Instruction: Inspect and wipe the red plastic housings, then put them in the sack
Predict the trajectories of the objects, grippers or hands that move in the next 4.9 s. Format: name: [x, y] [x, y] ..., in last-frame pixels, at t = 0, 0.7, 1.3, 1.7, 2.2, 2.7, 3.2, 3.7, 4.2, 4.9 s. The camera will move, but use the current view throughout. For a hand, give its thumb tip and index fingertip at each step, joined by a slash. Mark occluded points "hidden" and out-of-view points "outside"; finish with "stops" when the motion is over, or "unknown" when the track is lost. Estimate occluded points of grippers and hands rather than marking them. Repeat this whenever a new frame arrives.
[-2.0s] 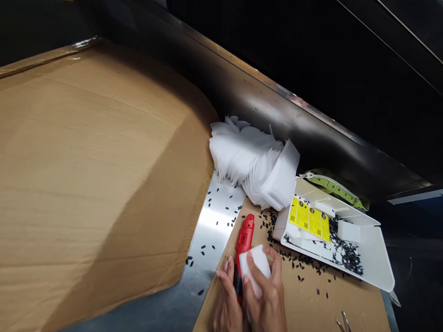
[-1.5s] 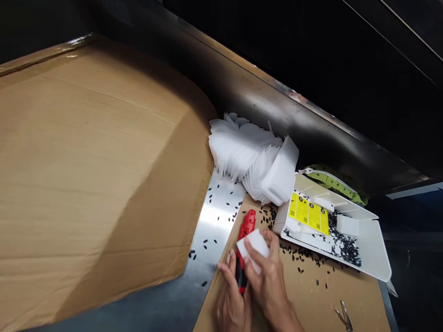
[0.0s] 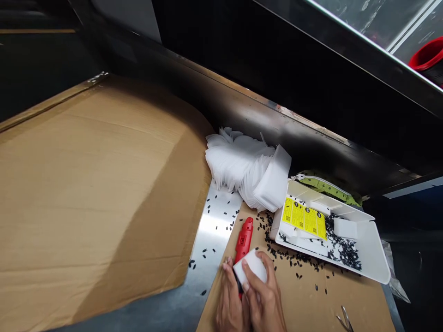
red and black plastic housing: [242, 255] [242, 253] [247, 276] [246, 277] [245, 280] [242, 286] [250, 287] [250, 281] [242, 287] [239, 284]
white sponge block: [251, 269] [255, 245] [277, 264] [276, 264] [276, 273] [277, 275] [279, 276] [275, 274] [289, 295] [276, 287]
left hand: [241, 284]/[226, 267] [239, 283]/[233, 261] [248, 287]/[253, 264] [253, 273]/[261, 266] [253, 273]/[260, 263] [252, 280]/[264, 277] [248, 283]/[262, 245] [251, 277]/[258, 245] [257, 296]/[262, 284] [253, 296]/[259, 282]
right hand: [251, 265]/[242, 248] [254, 254]/[250, 238] [275, 267]/[270, 250] [275, 274]/[267, 259] [274, 275]/[265, 260] [275, 282]/[264, 268] [277, 284]/[261, 279] [281, 287]/[265, 282] [284, 287]/[273, 274] [276, 288]/[266, 278]

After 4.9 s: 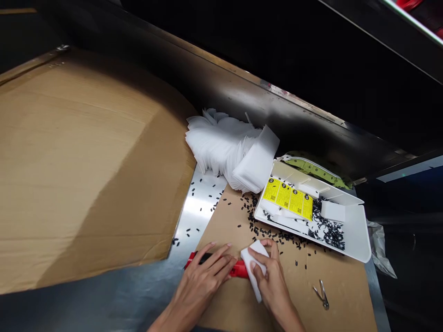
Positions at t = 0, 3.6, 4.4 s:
red and black plastic housing: [219, 265] outside hidden
left hand: [232, 275]/[239, 263] outside unknown
right hand: [254, 268]/[247, 260] outside outside

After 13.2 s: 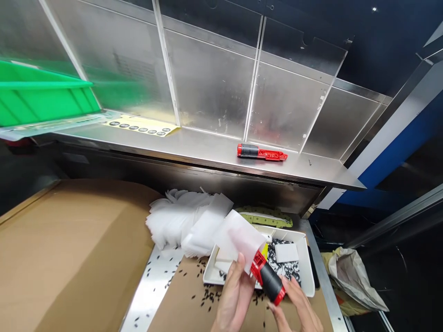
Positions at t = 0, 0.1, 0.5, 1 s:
red and black plastic housing: [258, 267] [257, 265] [252, 267] [248, 274]
white foam sleeve: [239, 240] [239, 238] [226, 245] [240, 266]
left hand: [243, 250]/[247, 243] [246, 256]/[249, 248] [239, 267]/[241, 255] [234, 274]/[259, 270]

